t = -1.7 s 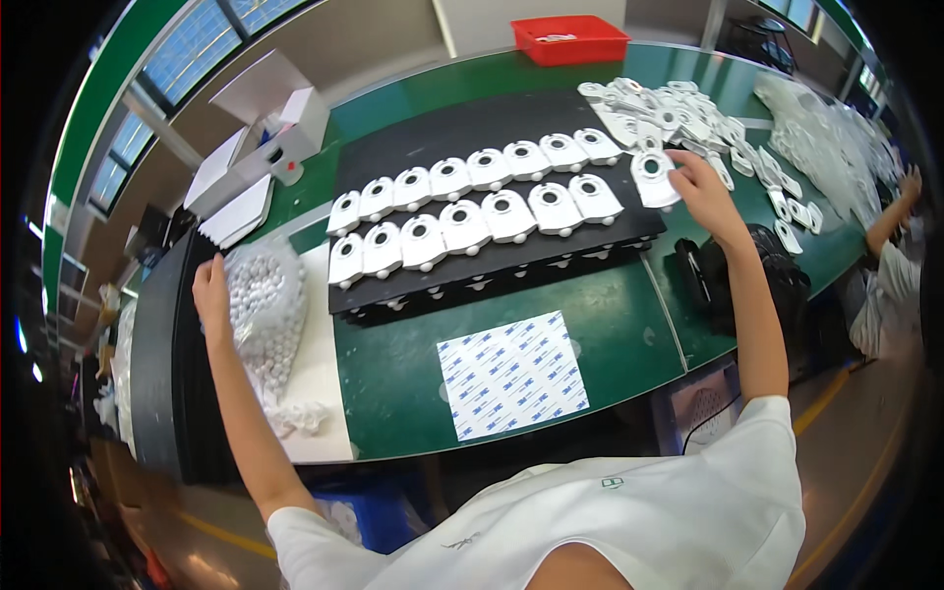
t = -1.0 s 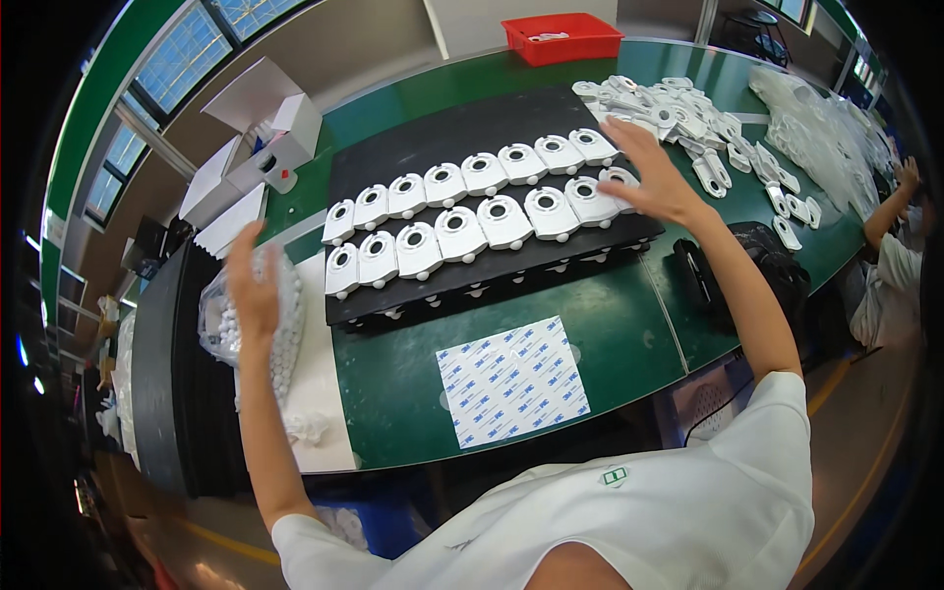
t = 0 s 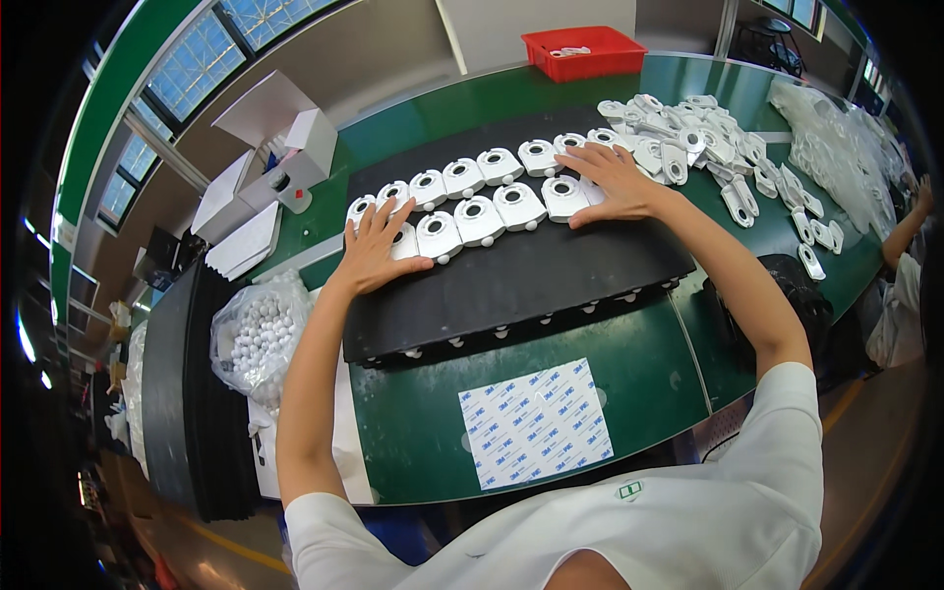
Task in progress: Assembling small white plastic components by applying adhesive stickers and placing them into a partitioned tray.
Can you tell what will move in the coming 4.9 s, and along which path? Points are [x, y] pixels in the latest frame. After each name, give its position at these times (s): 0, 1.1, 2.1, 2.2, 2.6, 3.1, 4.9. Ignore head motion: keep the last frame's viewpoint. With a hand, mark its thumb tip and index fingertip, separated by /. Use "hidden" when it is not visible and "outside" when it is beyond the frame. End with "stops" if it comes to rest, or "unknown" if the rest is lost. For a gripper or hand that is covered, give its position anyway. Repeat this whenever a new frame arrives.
white plastic housing: [401, 243] [395, 210] stops
white plastic housing: [438, 236] [427, 199] stops
white plastic housing: [478, 220] hidden [472, 187] stops
white plastic housing: [519, 206] [506, 176] stops
white plastic housing: [565, 198] [543, 167] [535, 162] [537, 162] [536, 164] [531, 164] [527, 174]
white plastic housing: [594, 190] [578, 161] [577, 157] [578, 156] [574, 155] [573, 156] [565, 166]
white plastic housing: [361, 211] [364, 186] stops
white plastic housing: [392, 196] [394, 173] stops
white plastic housing: [428, 189] [426, 162] stops
white plastic housing: [463, 177] [455, 152] stops
white plastic housing: [500, 167] [491, 141] stops
white plastic housing: [540, 156] [526, 133] stops
white plastic housing: [572, 146] [559, 127] stops
white plastic housing: [605, 140] [585, 119] [592, 123] stops
left hand: [430, 268]/[409, 201] [504, 166]/[499, 146] [583, 191]/[579, 157] [594, 191]/[590, 157] [596, 192]/[590, 161] [593, 196]/[587, 159] [400, 452]/[372, 434]
right hand: [577, 227]/[562, 157] [595, 128]/[591, 119] [671, 183]/[658, 161] [660, 185]/[649, 163] [651, 167]/[650, 153] [631, 158]/[628, 145] [658, 183]/[649, 173]

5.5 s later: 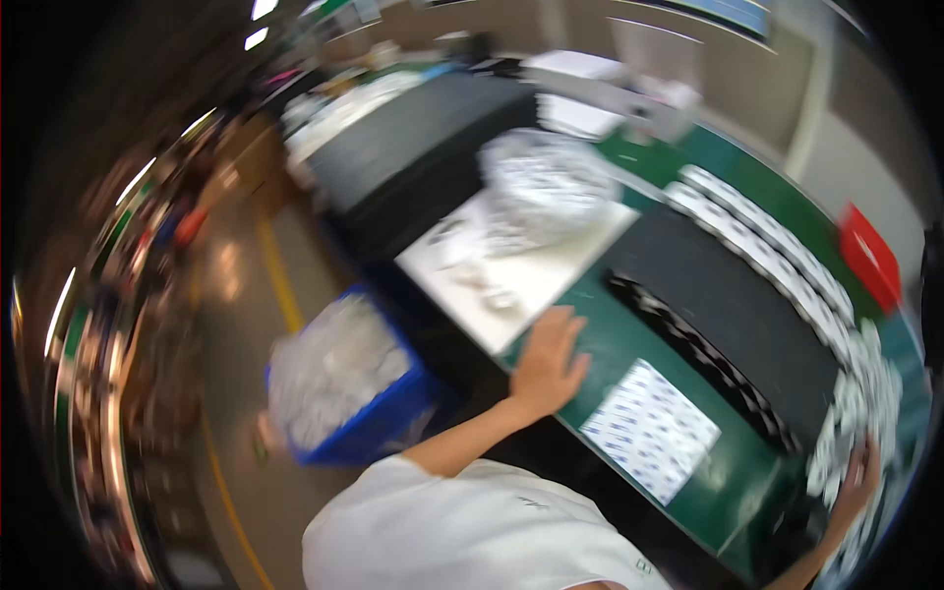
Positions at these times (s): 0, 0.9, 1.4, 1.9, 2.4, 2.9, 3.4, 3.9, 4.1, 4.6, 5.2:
white plastic housing: [806, 416] [769, 450] [771, 436] hidden hidden hidden hidden [777, 444] [778, 440] [778, 448] [776, 448]
left hand: [584, 357]/[580, 320] [584, 353]/[577, 322] [587, 352]/[578, 322] [590, 350]/[580, 323] [588, 351]/[579, 325] [587, 353]/[579, 329] [587, 356]/[580, 330] [587, 360]/[585, 336] [581, 354]/[585, 326] [537, 165]/[532, 157] [606, 180]/[580, 147]
right hand: [859, 454]/[868, 435] [770, 450]/[789, 438] [780, 448]/[796, 434] [804, 445]/[805, 441] [780, 448]/[793, 453] [808, 454]/[811, 448] [799, 450]/[795, 454] [775, 450]/[793, 447] stops

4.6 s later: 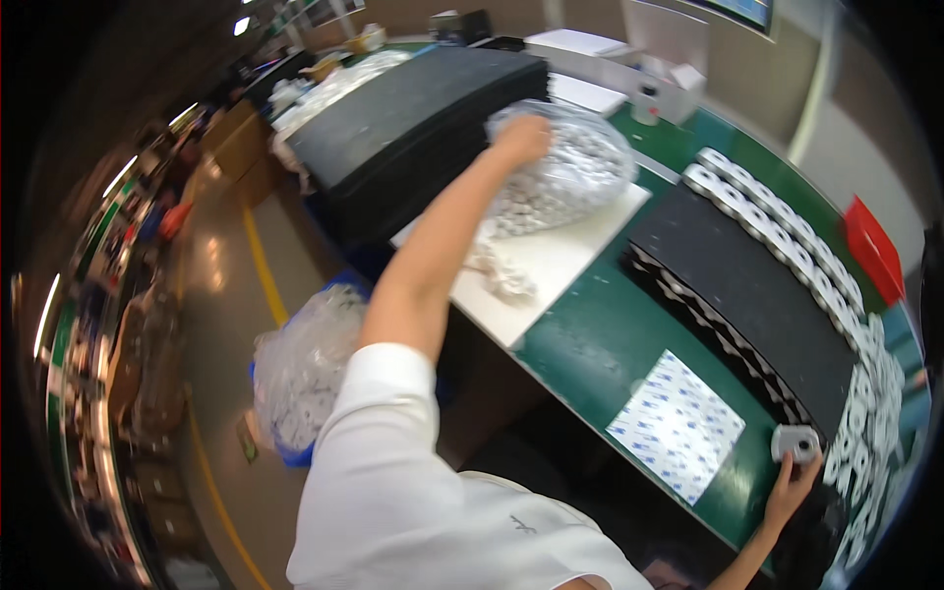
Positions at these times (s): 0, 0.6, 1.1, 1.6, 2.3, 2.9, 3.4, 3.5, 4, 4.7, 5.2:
white plastic housing: [795, 444] [796, 444] [795, 444] [796, 440] [799, 448] [791, 440] [790, 439] [789, 434] [733, 410] [719, 417] [703, 418]
handful of small white balls: hidden hidden hidden hidden [559, 91] [498, 110] [702, 299] [719, 321] [709, 339] stops
left hand: [553, 139]/[547, 131] [626, 158]/[597, 124] [594, 152]/[593, 138] [569, 136]/[573, 130] [569, 90]/[572, 94] [488, 104]/[499, 93] [721, 263]/[739, 284] [743, 295]/[757, 307] [731, 316]/[736, 325] [731, 328]/[741, 317] [733, 330]/[737, 324]
right hand: [792, 454]/[810, 441] [791, 451]/[810, 441] [791, 449]/[809, 441] [795, 449]/[810, 438] [795, 454]/[814, 444] [786, 451]/[802, 440] [786, 452]/[802, 437] [785, 452]/[800, 436] [739, 425]/[744, 410] [728, 428]/[733, 415] [719, 428]/[724, 416]

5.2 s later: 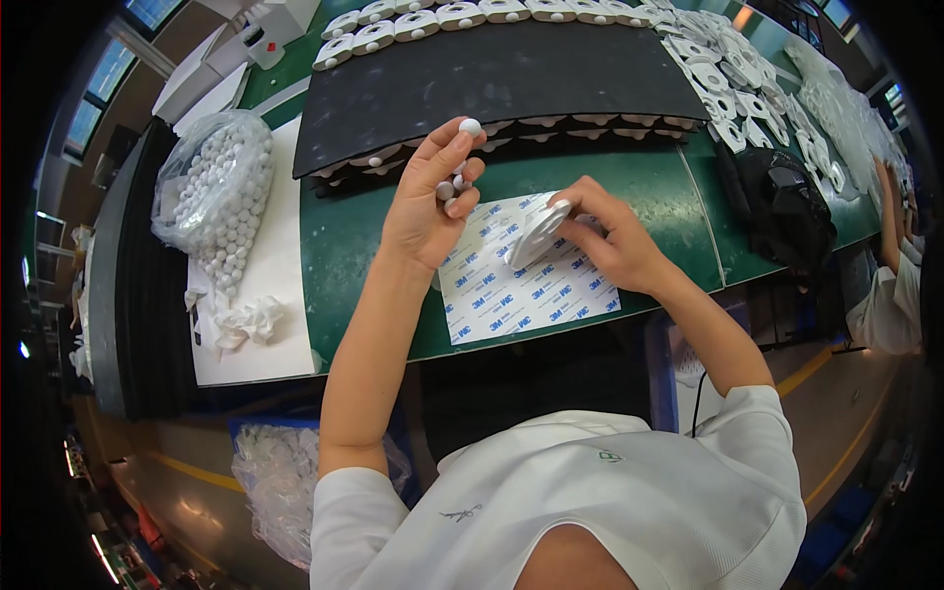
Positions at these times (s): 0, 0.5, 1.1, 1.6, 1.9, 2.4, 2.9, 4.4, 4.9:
white plastic housing: [537, 235] [616, 172] [573, 183] [584, 135] [581, 142] [584, 158] [343, 90] [330, 87] [330, 87]
white plastic housing: hidden hidden hidden hidden hidden hidden hidden [735, 89] [662, 195]
handful of small white balls: [453, 177] [484, 189] [473, 182] [486, 180] [488, 180] [493, 196] [461, 191] [469, 180] [466, 184]
left hand: [461, 135]/[466, 124] [498, 161]/[501, 143] [501, 161]/[504, 136] [523, 177]/[523, 154] [529, 182]/[530, 156] [552, 212]/[547, 180] [453, 129]/[483, 150] [472, 144]/[491, 137] [475, 139]/[492, 139]
right hand: [565, 225]/[557, 211] [612, 186]/[615, 165] [593, 196]/[606, 191] [585, 150]/[574, 130] [581, 157]/[570, 137] [584, 173]/[574, 145] [356, 77]/[359, 72] [732, 114]/[740, 98] [682, 208]/[680, 195]

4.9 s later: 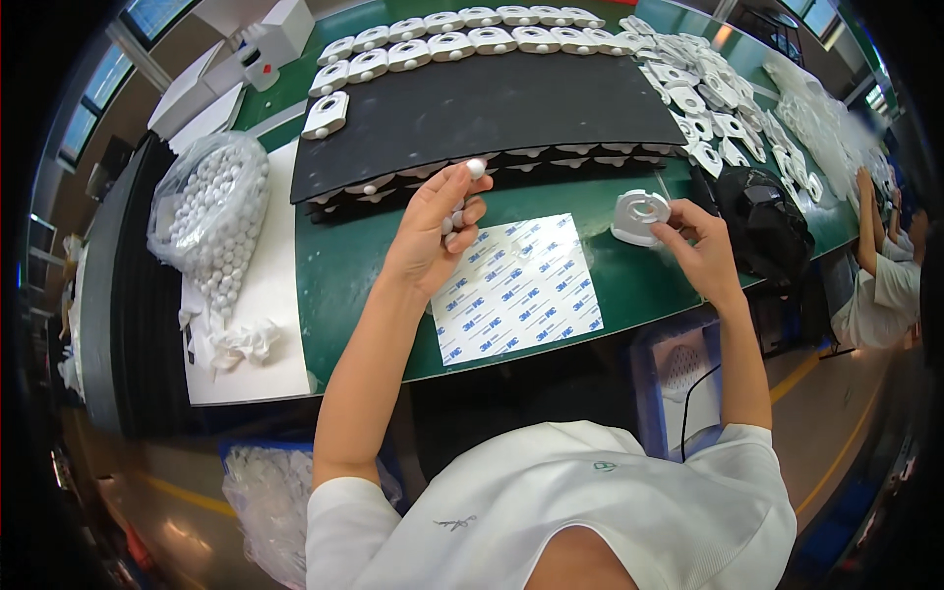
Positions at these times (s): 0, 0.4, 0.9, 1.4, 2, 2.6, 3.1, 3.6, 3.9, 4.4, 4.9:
white plastic housing: [640, 217] [545, 225] [537, 231] [532, 252] [596, 210] [577, 201] [570, 175] [568, 178] [567, 179] [546, 190] [476, 144]
handful of small white balls: [456, 212] [450, 214] [449, 216] [451, 217] [475, 228] [473, 213] [473, 213] [470, 213] [471, 213] [479, 227] [445, 206]
left hand: [464, 169]/[480, 169] [465, 172]/[476, 158] [466, 175]/[474, 163] [471, 178]/[473, 165] [500, 197]/[507, 181] [510, 201]/[509, 187] [523, 222]/[510, 200] [523, 226]/[510, 200] [526, 229]/[510, 207] [536, 252]/[512, 233] [507, 201]/[475, 163]
right hand: [660, 229]/[657, 216] [568, 229]/[556, 218] [556, 231]/[550, 223] [549, 245]/[542, 238] [588, 218]/[596, 204] [571, 211]/[580, 201] [567, 193]/[559, 173] unknown

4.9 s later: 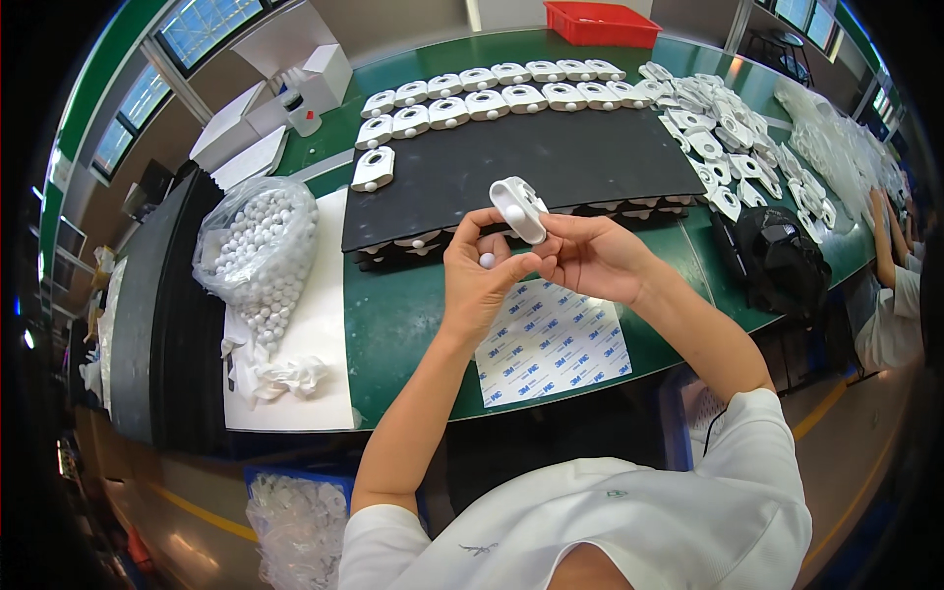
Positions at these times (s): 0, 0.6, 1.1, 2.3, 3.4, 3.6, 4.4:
white plastic housing: [519, 209] [413, 161] stops
white plastic housing: hidden hidden hidden [696, 183] [558, 304] [567, 293] [593, 270]
handful of small white balls: [488, 261] [505, 276] [497, 280] [507, 262] [497, 261] [498, 262] [525, 236]
left hand: [544, 257]/[514, 221] [511, 222]/[529, 232] [509, 265]/[519, 234] [517, 236]/[524, 236] [507, 227]/[517, 225] [509, 229]/[518, 223] [521, 239]/[523, 226]
right hand: [548, 214]/[535, 228] [423, 148]/[433, 151] [520, 111]/[518, 96] [715, 199]/[714, 181] [579, 303]/[573, 297] [584, 296]/[579, 288] [602, 276]/[588, 264]

